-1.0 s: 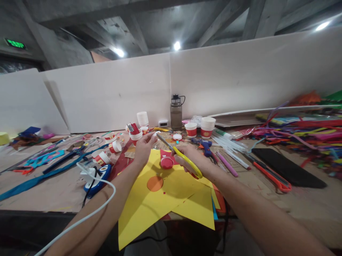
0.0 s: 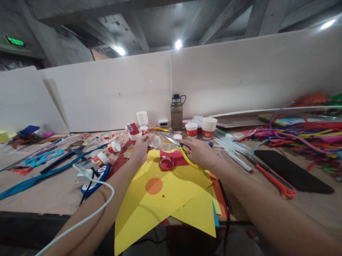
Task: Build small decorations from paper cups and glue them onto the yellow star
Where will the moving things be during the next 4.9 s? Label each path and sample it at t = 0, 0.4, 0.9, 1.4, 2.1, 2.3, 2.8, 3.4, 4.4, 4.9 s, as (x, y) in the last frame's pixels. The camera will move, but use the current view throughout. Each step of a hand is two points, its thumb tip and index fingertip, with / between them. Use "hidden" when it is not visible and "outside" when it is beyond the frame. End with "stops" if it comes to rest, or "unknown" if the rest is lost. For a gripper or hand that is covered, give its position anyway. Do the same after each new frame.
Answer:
yellow-handled scissors: (181, 148) (180, 151) (180, 151) (179, 151) (181, 148) (181, 148) (180, 155) stops
white paper cup bottom: (155, 142) (155, 144) (154, 144) (154, 145) (155, 142) (154, 140) (150, 137) (153, 137) stops
right hand: (182, 151)/(179, 142) (184, 154)/(178, 145) (183, 154)/(178, 146) (185, 155)/(178, 148) (184, 153)/(178, 148) (179, 154)/(176, 147) (171, 158)/(177, 162) (170, 158)/(174, 163) (170, 159)/(174, 164) (170, 162)/(176, 165)

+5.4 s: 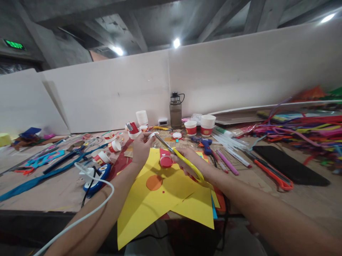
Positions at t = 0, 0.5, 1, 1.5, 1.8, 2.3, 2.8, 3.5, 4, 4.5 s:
white paper cup bottom: (153, 136) (153, 139) (154, 143) (153, 144) (153, 143) (157, 144) (164, 148) (166, 151) (157, 141) (156, 141)
left hand: (155, 136)/(153, 134) (154, 134)/(153, 134) (156, 137)/(156, 137) (156, 137)/(156, 139) (156, 137)/(155, 138) (159, 140)/(159, 139) (168, 147)/(167, 145) (171, 151)/(169, 151) (157, 137)/(156, 138) (156, 137)/(154, 139)
right hand: (168, 159)/(176, 162) (178, 152)/(176, 145) (182, 150)/(178, 144) (183, 152)/(177, 145) (183, 153)/(177, 146) (186, 153)/(184, 149) (179, 145)/(176, 143) (177, 151)/(178, 154) (180, 143)/(180, 144) (170, 158)/(170, 160)

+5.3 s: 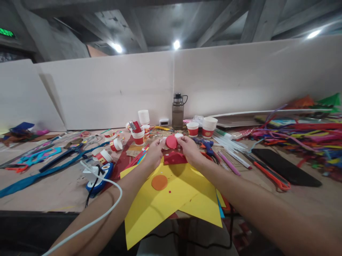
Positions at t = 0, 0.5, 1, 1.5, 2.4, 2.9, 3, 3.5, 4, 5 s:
white paper cup bottom: (162, 142) (166, 143) (163, 143) (166, 141) (164, 140) (173, 143) (173, 143) (179, 140) (171, 143) (172, 144)
round red cup piece: (171, 142) (174, 145) (195, 131) (178, 142) (171, 160) stops
left hand: (168, 137)/(169, 139) (172, 142)/(173, 140) (166, 139)/(166, 139) (169, 140)/(166, 133) (167, 140)/(164, 133) (174, 145)/(173, 139) (171, 141)/(172, 139) (173, 146)/(172, 139) (175, 146)/(171, 145) (173, 145)/(172, 142)
right hand: (176, 138)/(177, 141) (169, 150)/(171, 141) (185, 134)/(192, 120) (172, 146)/(175, 136) (171, 160)/(172, 151) (172, 147)/(169, 137) (174, 144)/(170, 138) (179, 135)/(178, 138) (177, 142)/(175, 139) (184, 138)/(182, 140)

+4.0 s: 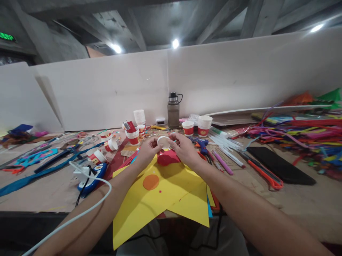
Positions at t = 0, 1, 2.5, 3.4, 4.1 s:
white paper cup bottom: (164, 142) (164, 143) (170, 139) stops
round red cup piece: (164, 160) (164, 160) (163, 158) (162, 150) (161, 139)
left hand: (166, 145)/(163, 144) (165, 144)/(165, 141) (163, 169)/(171, 157) (163, 148)/(167, 143) (161, 147)/(162, 131)
right hand: (169, 141)/(167, 138) (176, 137)/(174, 139) (168, 144)/(170, 137) (167, 145)/(170, 133) (165, 146)/(168, 134)

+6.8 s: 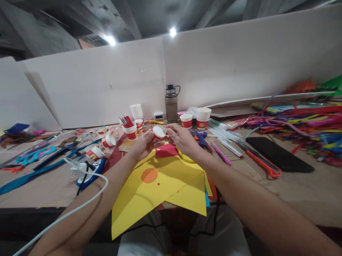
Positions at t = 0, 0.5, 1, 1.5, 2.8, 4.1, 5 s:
left hand: (155, 132)/(160, 129) (151, 127)/(159, 130) (160, 138)/(157, 124) (161, 141)/(158, 125) (153, 129)/(162, 132) stops
right hand: (167, 130)/(163, 130) (165, 132)/(162, 131) (162, 139)/(160, 124) (162, 140)/(160, 127) (167, 128)/(163, 135) (162, 142)/(158, 129) (163, 143)/(162, 131)

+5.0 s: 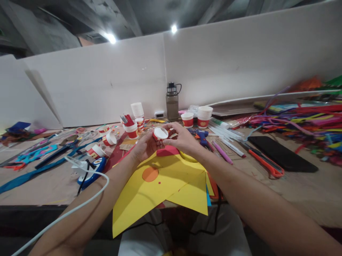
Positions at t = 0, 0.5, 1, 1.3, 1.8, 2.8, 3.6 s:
left hand: (153, 128)/(164, 130) (150, 126)/(161, 129) (150, 127)/(162, 128) (150, 127)/(162, 129) (152, 128)/(162, 129) (161, 139)/(159, 123) (162, 140)/(160, 124)
right hand: (164, 142)/(162, 130) (163, 137)/(161, 126) (166, 131)/(161, 125) (163, 138)/(160, 126) stops

